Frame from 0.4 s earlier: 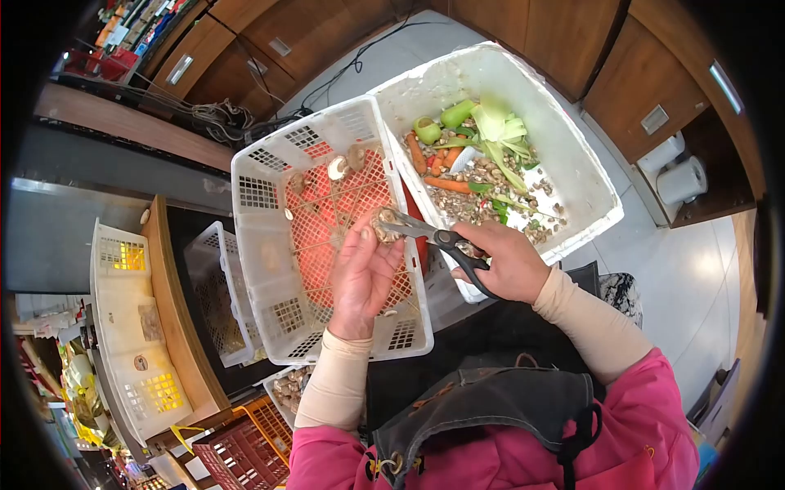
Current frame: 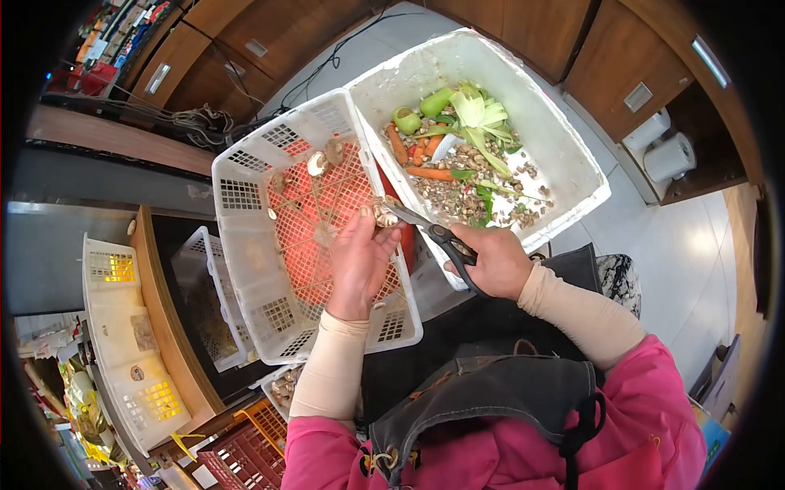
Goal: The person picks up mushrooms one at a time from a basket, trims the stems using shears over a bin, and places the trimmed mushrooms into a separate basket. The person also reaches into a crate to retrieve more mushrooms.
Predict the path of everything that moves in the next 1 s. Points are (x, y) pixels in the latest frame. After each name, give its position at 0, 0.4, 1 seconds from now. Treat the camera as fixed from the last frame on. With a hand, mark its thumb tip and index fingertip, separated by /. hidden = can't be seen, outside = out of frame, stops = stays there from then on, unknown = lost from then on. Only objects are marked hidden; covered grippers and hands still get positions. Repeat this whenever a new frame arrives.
black-handled shears: (435, 233) (467, 251) (471, 255)
brown mushroom: (385, 212) (419, 218) (427, 219)
left hand: (362, 209)/(381, 202) (410, 220)/(421, 210) (425, 222)/(434, 212)
right hand: (449, 265)/(451, 236) (474, 283)/(479, 258) (471, 289)/(478, 264)

